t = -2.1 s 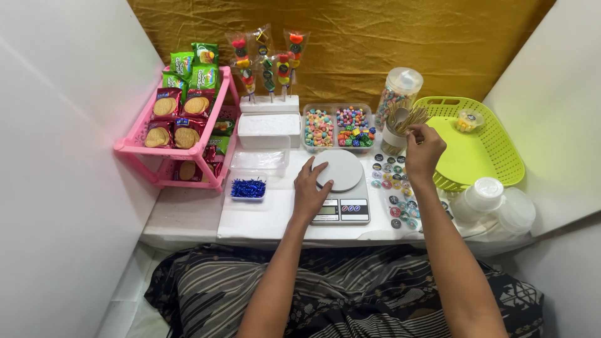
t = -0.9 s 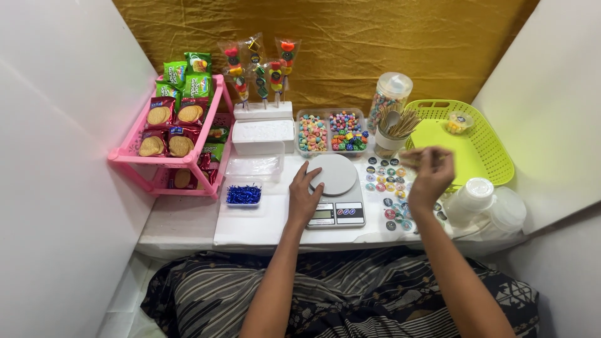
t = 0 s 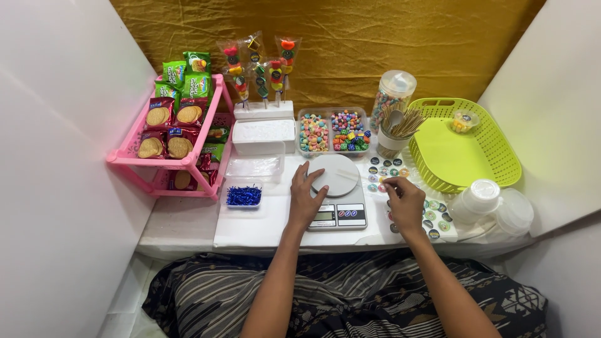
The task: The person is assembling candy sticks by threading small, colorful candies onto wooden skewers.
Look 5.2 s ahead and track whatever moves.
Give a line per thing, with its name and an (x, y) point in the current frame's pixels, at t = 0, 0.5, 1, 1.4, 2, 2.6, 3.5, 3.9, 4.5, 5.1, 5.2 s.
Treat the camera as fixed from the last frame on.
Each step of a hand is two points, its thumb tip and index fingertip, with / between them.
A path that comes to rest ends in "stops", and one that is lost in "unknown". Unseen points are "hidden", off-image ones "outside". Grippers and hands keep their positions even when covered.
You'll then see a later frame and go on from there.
wooden skewer: (362, 179) (362, 180) (365, 181) (364, 182) (363, 182) (368, 180) (358, 186) (356, 188) stops
green cube candy: hidden hidden hidden hidden hidden (339, 156) (329, 183) (329, 185) (333, 186) stops
left hand: (327, 187)/(325, 170) (337, 170)/(338, 158) (339, 147)/(346, 138) (340, 149)/(347, 139) (338, 145)/(346, 137) (336, 160)/(341, 152) (328, 186)/(331, 179) (328, 187)/(332, 179) (332, 190)/(335, 181) stops
right hand: (387, 187)/(383, 183) (386, 192)/(382, 188) (387, 192)/(383, 188) (388, 191)/(383, 187) (388, 190)/(384, 186) (390, 188)/(386, 185) (384, 190)/(380, 188) (380, 192)/(377, 189) (376, 191)/(372, 188) stops

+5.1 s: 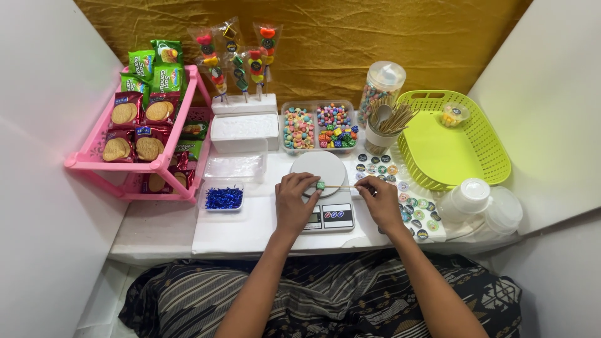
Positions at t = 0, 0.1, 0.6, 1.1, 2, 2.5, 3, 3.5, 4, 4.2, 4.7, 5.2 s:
green cube candy: (320, 186) (320, 186) (321, 187) (324, 186) (329, 186) stops
red cube candy: hidden hidden hidden hidden hidden hidden hidden hidden (324, 144) (311, 168) hidden hidden
left hand: (321, 191)/(320, 179) (319, 190)/(320, 180) (320, 190)/(321, 183) (322, 190)/(323, 180) (320, 167)/(318, 161) (325, 147)/(316, 143) (315, 149)/(319, 139) (321, 146)/(327, 140) (322, 149)/(327, 141) (315, 171)/(320, 165) (311, 187)/(315, 182) (311, 190)/(313, 185)

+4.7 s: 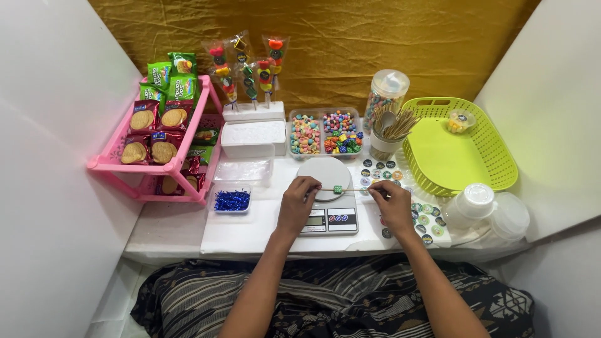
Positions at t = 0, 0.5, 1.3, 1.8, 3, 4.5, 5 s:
red cube candy: hidden hidden (319, 192) (323, 194) (332, 191) (329, 189) (335, 189)

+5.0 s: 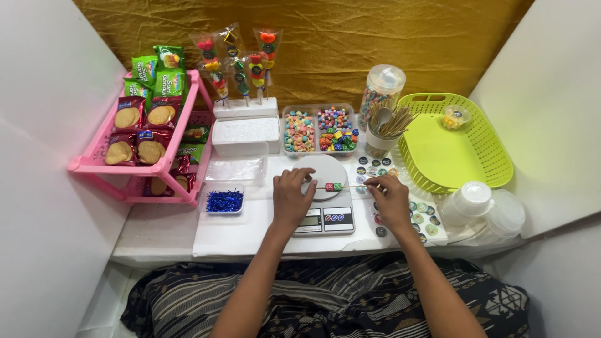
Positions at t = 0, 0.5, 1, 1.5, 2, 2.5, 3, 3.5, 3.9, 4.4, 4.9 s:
yellow cube candy: hidden hidden hidden (323, 138) (309, 182) (308, 182) (307, 185) (313, 188) stops
left hand: (315, 180)/(315, 173) (332, 137)/(335, 126) (333, 135)/(341, 134) (324, 141)/(329, 136) (308, 185)/(313, 176) (306, 185)/(309, 170) (306, 183)/(307, 171) (312, 187)/(311, 173) (314, 191)/(314, 175) stops

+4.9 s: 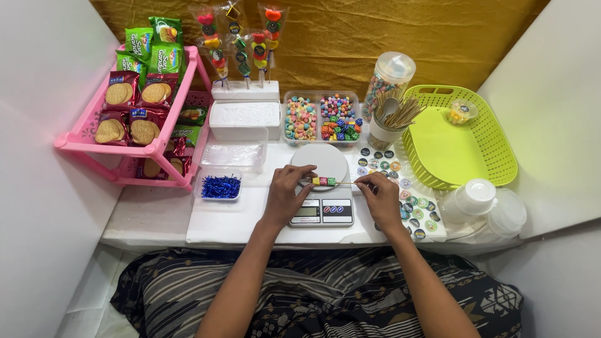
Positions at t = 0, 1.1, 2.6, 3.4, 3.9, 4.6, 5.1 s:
left hand: (314, 183)/(315, 166) (314, 182)/(315, 166) (319, 154)/(321, 143) (319, 131)/(326, 120) (313, 167)/(316, 158) (310, 171)/(313, 168) (310, 176)/(314, 170)

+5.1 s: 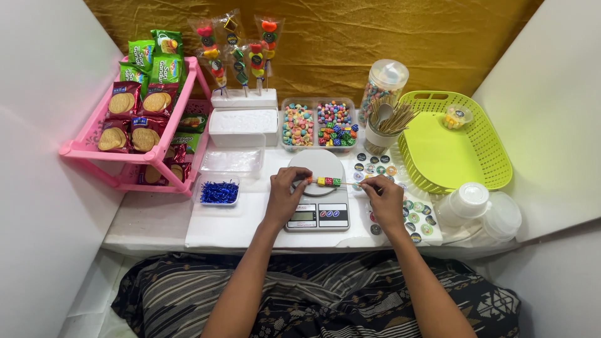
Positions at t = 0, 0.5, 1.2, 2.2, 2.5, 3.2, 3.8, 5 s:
red cube candy: (329, 181) (327, 183) (326, 185) (323, 187) stops
yellow cube candy: (321, 180) (319, 183) (319, 184) (316, 186) (315, 187) (312, 188) (311, 189) hidden
left hand: (307, 181)/(311, 175) (311, 186)/(315, 177) (312, 190)/(314, 173) (314, 191)/(316, 173) (316, 193)/(319, 173) (318, 194)/(320, 173) (321, 195)/(324, 175) (324, 196)/(332, 178)
right hand: (363, 186)/(360, 185) (360, 186)/(357, 185) (360, 187)/(355, 186) (356, 190)/(353, 188) stops

